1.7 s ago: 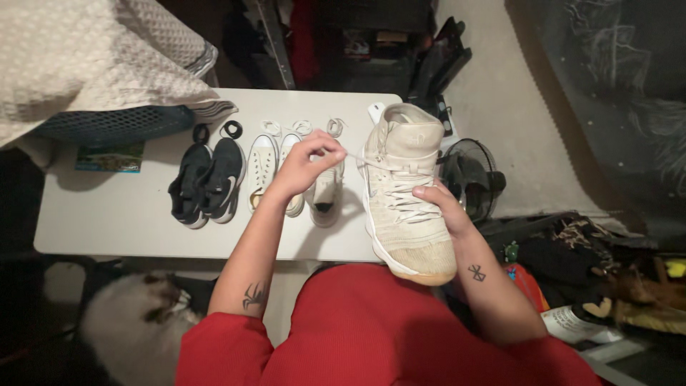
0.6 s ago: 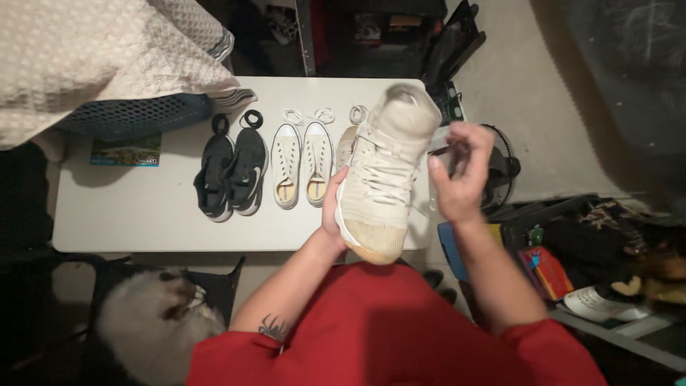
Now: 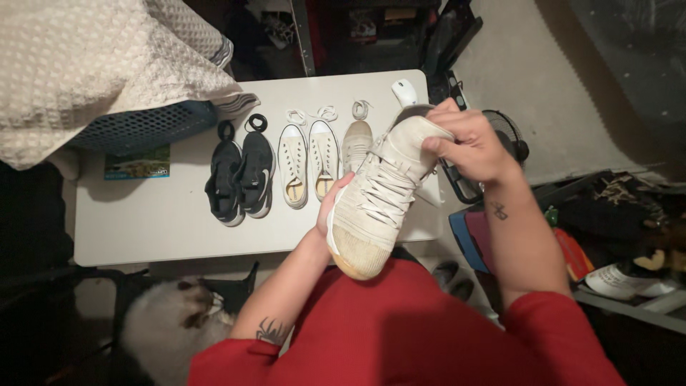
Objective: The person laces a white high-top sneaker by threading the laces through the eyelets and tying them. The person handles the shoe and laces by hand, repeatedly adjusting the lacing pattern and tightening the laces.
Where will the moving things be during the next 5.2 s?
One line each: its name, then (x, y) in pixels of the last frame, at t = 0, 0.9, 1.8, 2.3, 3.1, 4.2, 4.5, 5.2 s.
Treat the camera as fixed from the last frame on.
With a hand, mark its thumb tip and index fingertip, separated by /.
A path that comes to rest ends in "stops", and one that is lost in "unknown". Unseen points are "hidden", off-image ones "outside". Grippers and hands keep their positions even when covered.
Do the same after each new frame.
white high-top sneaker: (384, 193) (412, 205) (457, 188) (439, 159) (428, 149) (405, 145) (381, 146) (349, 154)
white shoelace: (387, 191) (422, 202) (464, 188) (447, 159) (490, 148) (428, 145) (411, 134) (391, 125)
left hand: (353, 173)/(391, 174) (391, 193)/(396, 168) (432, 176)/(449, 169) (410, 154)/(452, 148) (396, 144)/(438, 136) (371, 138)/(419, 129) (348, 142)/(395, 127) (318, 156)/(363, 137)
right hand: (426, 144)/(423, 143) (412, 160)/(416, 140) (445, 135)/(444, 122) (455, 179)/(449, 158) (577, 125)/(579, 142) (446, 148)/(442, 143) (429, 113)/(419, 106) (437, 55)/(435, 48)

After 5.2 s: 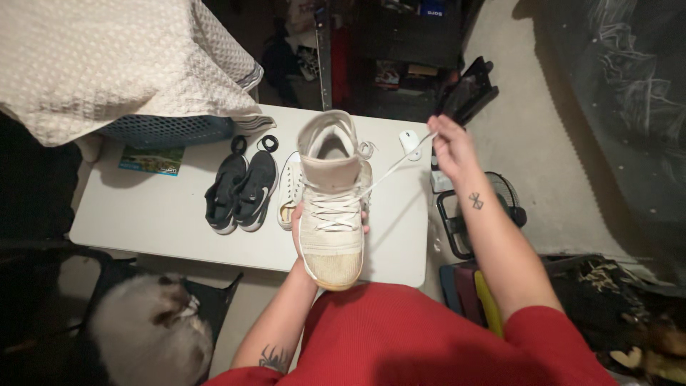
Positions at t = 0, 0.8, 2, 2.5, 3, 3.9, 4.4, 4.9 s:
white high-top sneaker: (331, 202) (345, 186) (366, 194) (362, 195) (374, 186) (377, 196) (379, 197) (390, 193)
white shoelace: (386, 176) (367, 203) (387, 203) (403, 223) (400, 206) (397, 212) (400, 216) (423, 208)
left hand: (301, 197)/(347, 188) (317, 186)/(370, 186) (336, 191)/(382, 185) (331, 190)/(385, 187) (345, 182)/(400, 180) (350, 190)/(397, 188) (347, 192)/(385, 187) (357, 189)/(391, 188)
right hand: (439, 121)/(439, 114) (392, 237)/(384, 236) (400, 211)/(402, 208) (429, 205)/(431, 202) (427, 248)/(419, 242) (411, 218)/(406, 209) (428, 218)/(429, 213) (477, 218)/(475, 210)

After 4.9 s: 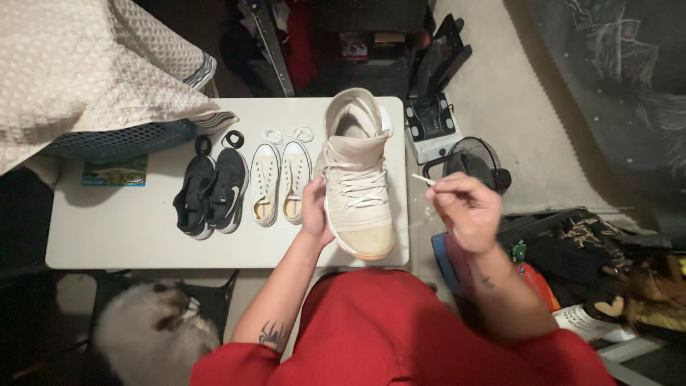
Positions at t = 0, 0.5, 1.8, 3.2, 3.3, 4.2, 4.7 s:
white shoelace: (388, 191) (390, 185) (343, 177) (348, 173) (347, 173) (347, 178) (333, 177)
left hand: (321, 178)/(358, 173) (338, 173)/(367, 171) (327, 169)/(342, 166) (338, 174)/(322, 160) (338, 174)/(320, 160) (343, 178)/(324, 165) (340, 182)/(323, 172)
right hand: (443, 195)/(440, 188) (476, 166)/(474, 160) (363, 187)/(360, 176) (360, 185)/(361, 178) (361, 185)/(363, 179) (350, 190)/(351, 176) (337, 192)/(339, 182)

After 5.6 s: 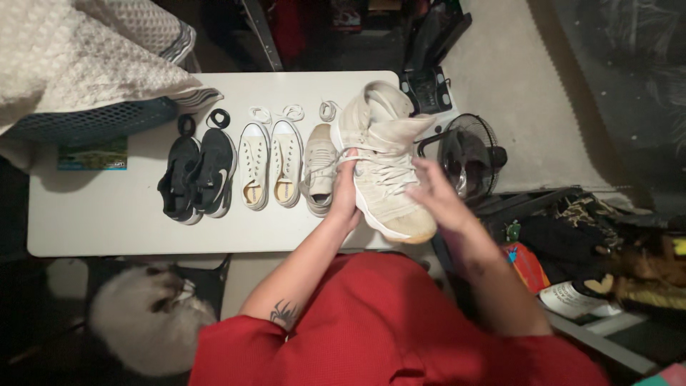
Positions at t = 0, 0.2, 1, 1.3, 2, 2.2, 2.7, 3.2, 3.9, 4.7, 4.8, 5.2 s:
white high-top sneaker: (384, 165) (387, 159) (397, 149) (397, 149) (393, 154) (392, 153) (392, 152) (393, 160) (392, 162) (375, 188) (375, 189) (370, 189)
white shoelace: (370, 161) (371, 157) (375, 147) (366, 148) (377, 158) (374, 154) (369, 151) (350, 156) (379, 158) (375, 192) (375, 194) (365, 195)
left hand: (354, 152)/(374, 151) (352, 147)/(369, 144) (360, 147)/(358, 139) (333, 138)/(332, 139) (336, 154)/(335, 138) (363, 157)/(357, 145) (351, 155)/(347, 152) (284, 125)/(288, 133) (373, 150)/(357, 133) (367, 174)/(360, 165) (367, 180)/(361, 169) (344, 191)/(343, 171)
right hand: (408, 187)/(414, 158) (399, 202)/(405, 167) (413, 197)/(426, 148) (414, 197)/(429, 147) (417, 194)/(432, 154) (418, 190)/(433, 158) (421, 188)/(432, 158) (423, 193)/(436, 161) (415, 193)/(428, 166) (378, 217)/(387, 201) (379, 221)/(390, 204) (384, 212)/(397, 191)

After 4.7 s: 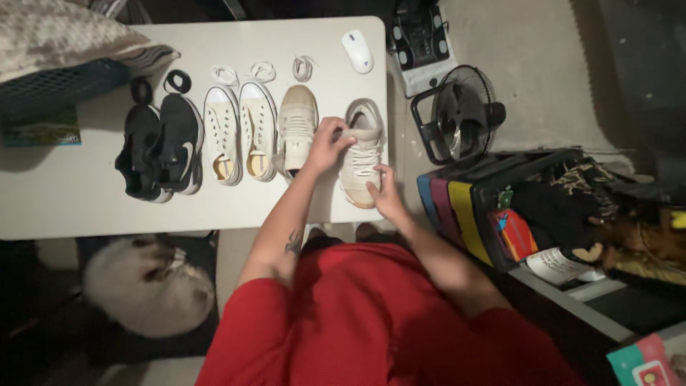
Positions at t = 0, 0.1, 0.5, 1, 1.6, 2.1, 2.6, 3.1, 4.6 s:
white shoelace: (363, 159) (363, 161) (352, 162) (352, 158) (351, 156) (367, 160) (370, 156) (348, 147) (318, 153)
left hand: (354, 140)/(346, 129) (354, 146)/(346, 134) (330, 156)/(327, 133) (339, 156)/(336, 147) (337, 153)/(331, 149) (371, 146)/(361, 126) (374, 138)/(366, 128) (323, 136)/(318, 128) (290, 133)/(299, 126)
right hand: (368, 183)/(377, 167) (368, 187)/(380, 169) (373, 180)/(388, 157) (364, 146)/(368, 136) (368, 140)/(369, 131) (380, 132)/(377, 112) (382, 129)/(382, 126) (392, 145)/(387, 139) (363, 192)/(376, 178)

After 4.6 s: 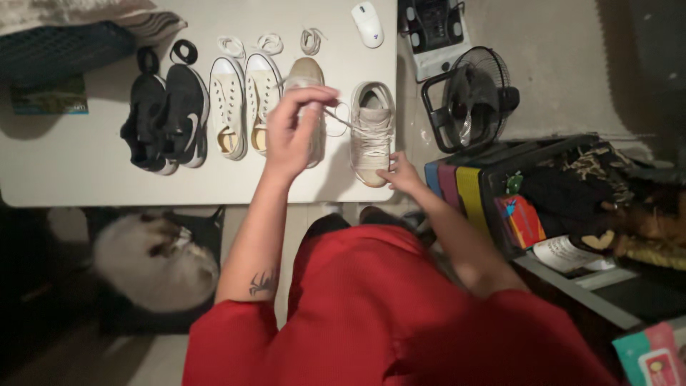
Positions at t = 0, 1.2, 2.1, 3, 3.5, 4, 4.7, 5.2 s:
white shoelace: (348, 124) (412, 111) (409, 117) (408, 125) (391, 135) (383, 139) (386, 138) (390, 127)
left hand: (317, 104)/(326, 97) (344, 112)/(345, 106) (359, 134)/(352, 128) (347, 118)/(349, 119) (363, 128)/(363, 126) (374, 139)/(372, 140) (367, 132)/(367, 136) (349, 127)/(358, 121)
right hand: (378, 172)/(392, 158) (523, 113)/(516, 111) (562, 86)/(554, 84) (530, 102)/(526, 106) (427, 139)/(425, 135) (383, 161)/(402, 138) (409, 141)/(407, 141) (421, 128)/(421, 128)

